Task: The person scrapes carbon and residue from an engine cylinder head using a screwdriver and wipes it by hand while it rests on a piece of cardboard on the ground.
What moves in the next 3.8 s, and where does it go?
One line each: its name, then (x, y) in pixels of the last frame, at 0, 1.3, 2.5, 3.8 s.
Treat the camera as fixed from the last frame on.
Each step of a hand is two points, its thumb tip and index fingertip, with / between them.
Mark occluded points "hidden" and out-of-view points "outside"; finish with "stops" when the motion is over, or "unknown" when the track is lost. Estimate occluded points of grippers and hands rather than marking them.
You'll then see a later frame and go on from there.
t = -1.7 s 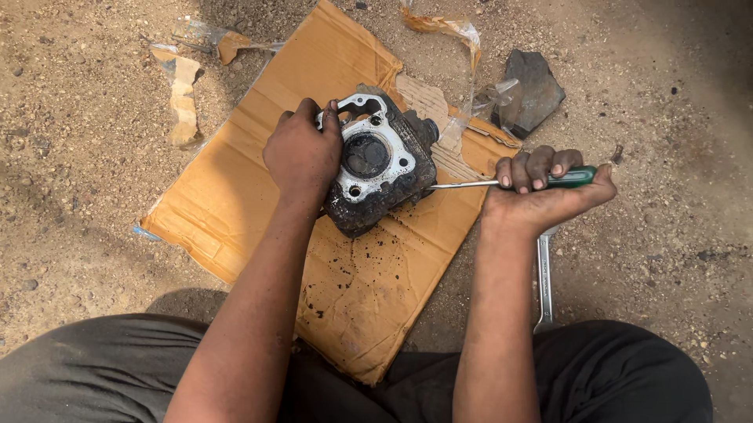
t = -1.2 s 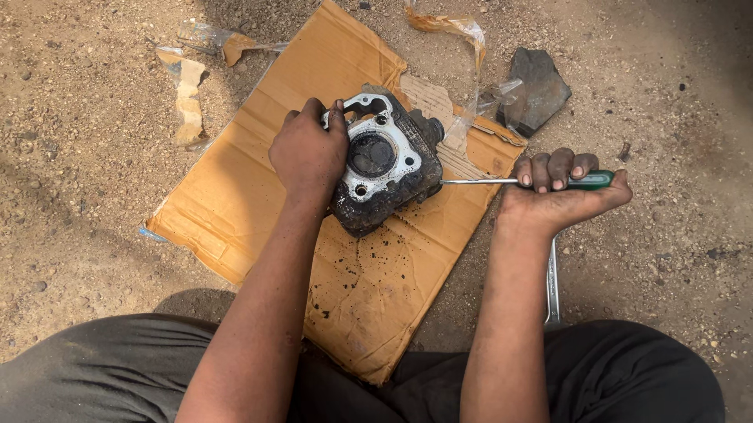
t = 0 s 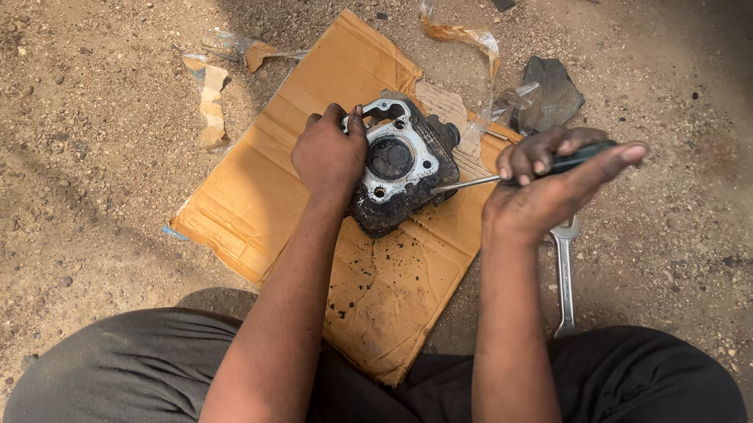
dark engine cylinder head: (399, 162) (379, 159) (396, 171) (402, 164)
green-handled screwdriver: (519, 172) (569, 109) (540, 138) (552, 185)
left hand: (356, 109)/(342, 121) (340, 130)/(301, 118) (351, 123)/(346, 117) (355, 117)/(350, 126)
right hand: (634, 159)/(557, 164) (545, 126)/(544, 100) (616, 92)/(590, 110) (636, 139)/(616, 166)

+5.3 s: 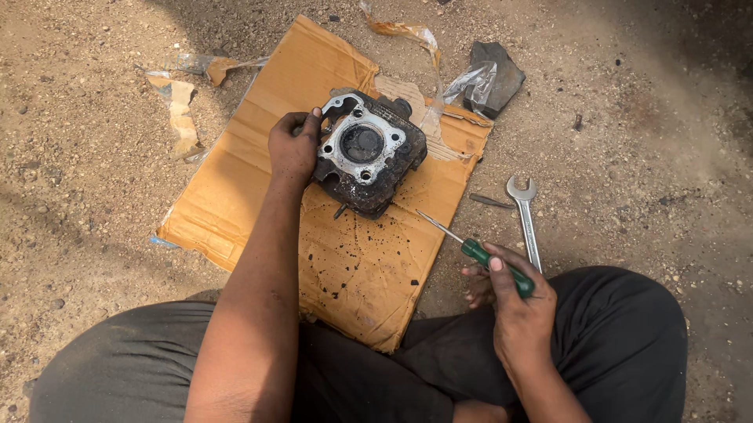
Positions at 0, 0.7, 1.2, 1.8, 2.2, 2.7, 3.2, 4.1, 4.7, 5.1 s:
dark engine cylinder head: (368, 152) (369, 148) (362, 129) (338, 107) (337, 123) (337, 114) (343, 124) (341, 119) (339, 110) (343, 125)
green-handled screwdriver: (472, 249) (437, 249) (430, 230) (429, 171) (368, 214) (391, 195) (442, 148) (443, 181) (398, 187) (441, 166)
left hand: (318, 109)/(315, 121) (323, 109)/(321, 123) (312, 109)/(309, 119) (286, 105)/(284, 120) (296, 130)/(283, 136) (300, 126)/(285, 130) (306, 131)/(284, 131) (299, 127)/(282, 128) (303, 127)/(283, 128) (303, 132)/(292, 124)
right hand: (491, 264)/(486, 246) (455, 266)/(454, 260) (433, 249)/(436, 236) (424, 179)/(437, 174) (354, 220)/(350, 237) (379, 201)/(383, 220) (443, 165)/(453, 156) (441, 187)/(458, 216) (396, 188)/(396, 219) (436, 181)/(457, 166)

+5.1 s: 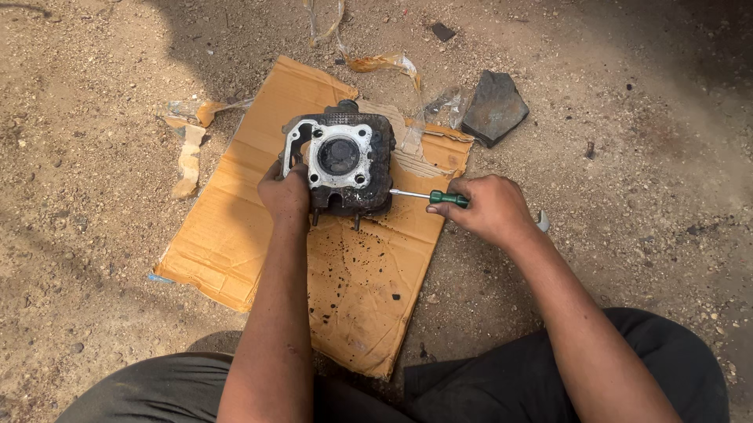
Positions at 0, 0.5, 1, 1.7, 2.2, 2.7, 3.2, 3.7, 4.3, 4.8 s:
dark engine cylinder head: (340, 160) (328, 161) (332, 165) (332, 163) (359, 173) (356, 170) (352, 166) (334, 154) (334, 162) (326, 157)
green-handled screwdriver: (435, 197) (445, 211) (434, 212) (433, 211) (340, 232) (459, 223) (442, 230) (406, 244) (441, 143) (420, 193)
left hand: (301, 168)/(292, 161) (286, 152)/(294, 154) (287, 154)/(296, 153) (287, 154)/(297, 154) (314, 164)/(314, 151) (311, 156)/(307, 143) (307, 152)/(308, 141) (290, 159)/(298, 153) (288, 166)/(299, 162) (282, 163)/(292, 163)
right hand: (430, 213)/(452, 197) (441, 230)/(458, 217) (429, 230)/(449, 216) (428, 230)/(445, 216) (342, 237)/(366, 267) (453, 239)/(480, 247) (440, 244)/(454, 241) (416, 236)/(423, 268) (445, 157)/(428, 183) (435, 209)/(442, 194)

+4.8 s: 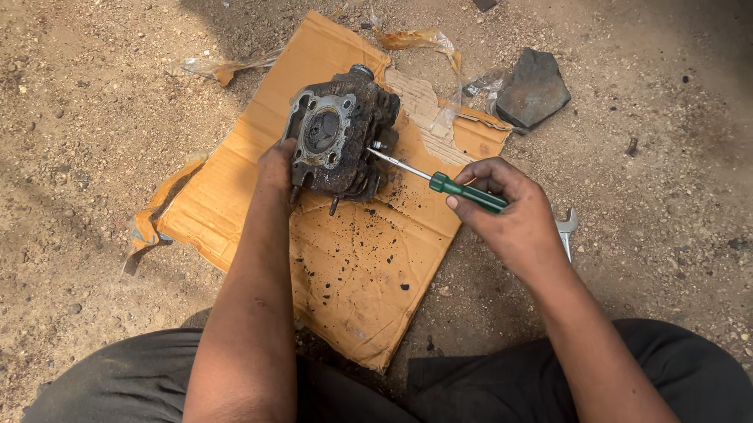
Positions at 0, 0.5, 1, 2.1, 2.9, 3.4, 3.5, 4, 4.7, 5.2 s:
green-handled screwdriver: (438, 181) (431, 106) (510, 102) (443, 100) (473, 97) (407, 141) (419, 136) (498, 98) (388, 196) (388, 196)
silver open-ended wrench: (567, 249) (567, 249) (567, 249) (567, 249) (567, 249) (567, 249) (567, 249) (567, 249) (562, 274) (583, 218)
right hand: (453, 199)/(462, 184) (451, 108)/(468, 86) (593, 56)/(554, 70) (513, 44)/(473, 56) (572, 60)/(523, 70) (465, 88)/(435, 98) (484, 92)/(452, 97) (612, 54)/(559, 42) (549, 272)/(565, 276) (559, 201)/(566, 180)

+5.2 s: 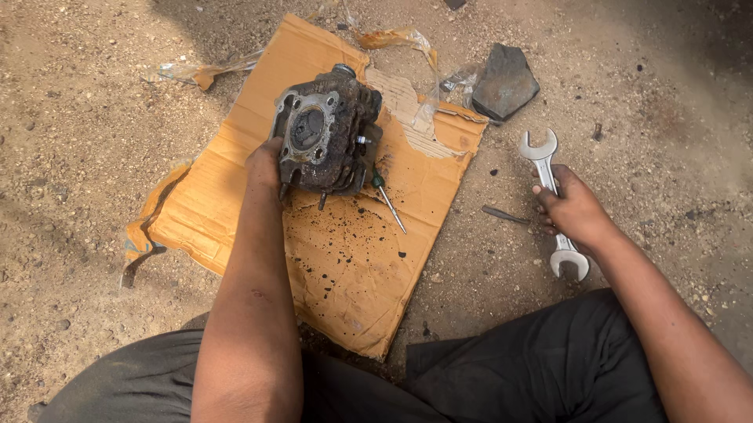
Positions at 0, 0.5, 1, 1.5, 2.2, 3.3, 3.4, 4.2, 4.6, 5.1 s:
silver open-ended wrench: (554, 204) (417, 191) (392, 179) (410, 190) (446, 191) (425, 193) (438, 220) (432, 198) (378, 213) (389, 203)
left hand: (280, 136)/(291, 137) (281, 145)/(291, 141) (277, 148)/(281, 146) (283, 154)/(289, 150) (279, 151)/(287, 148) (277, 150)/(284, 151) stops
right hand: (531, 190)/(537, 171) (424, 197)/(409, 202) (403, 188)/(392, 205) (405, 193)/(396, 208) (450, 187)/(433, 186) (423, 191)/(407, 203) (411, 201)/(399, 209) (433, 203)/(433, 177) (392, 228)/(401, 181) (390, 223)/(406, 177)

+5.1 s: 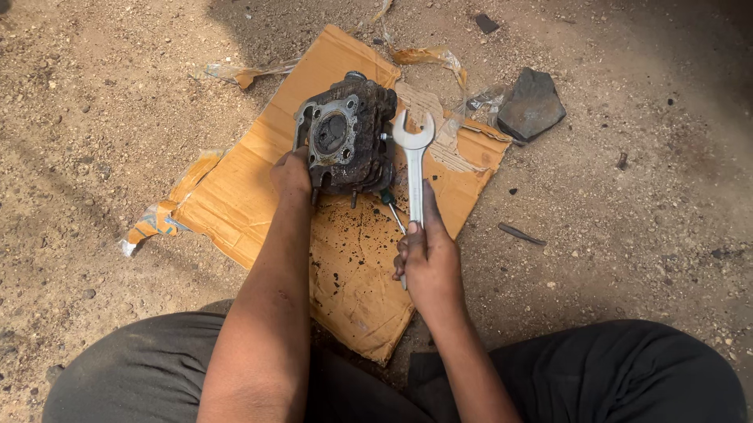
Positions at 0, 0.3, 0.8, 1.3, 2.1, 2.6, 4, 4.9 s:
dark engine cylinder head: (345, 136) (347, 135) (343, 130) (341, 131) (344, 125) (353, 122) stops
silver open-ended wrench: (415, 200) (406, 210) (429, 186) (509, 186) (470, 187) (482, 181) (423, 204) (422, 208)
right hand: (410, 222)/(429, 180) (404, 236)/(422, 187) (420, 220)/(439, 177) (458, 216)/(507, 183) (433, 223)/(480, 183) (444, 213)/(492, 180) (423, 224)/(444, 174) (380, 201)/(398, 198)

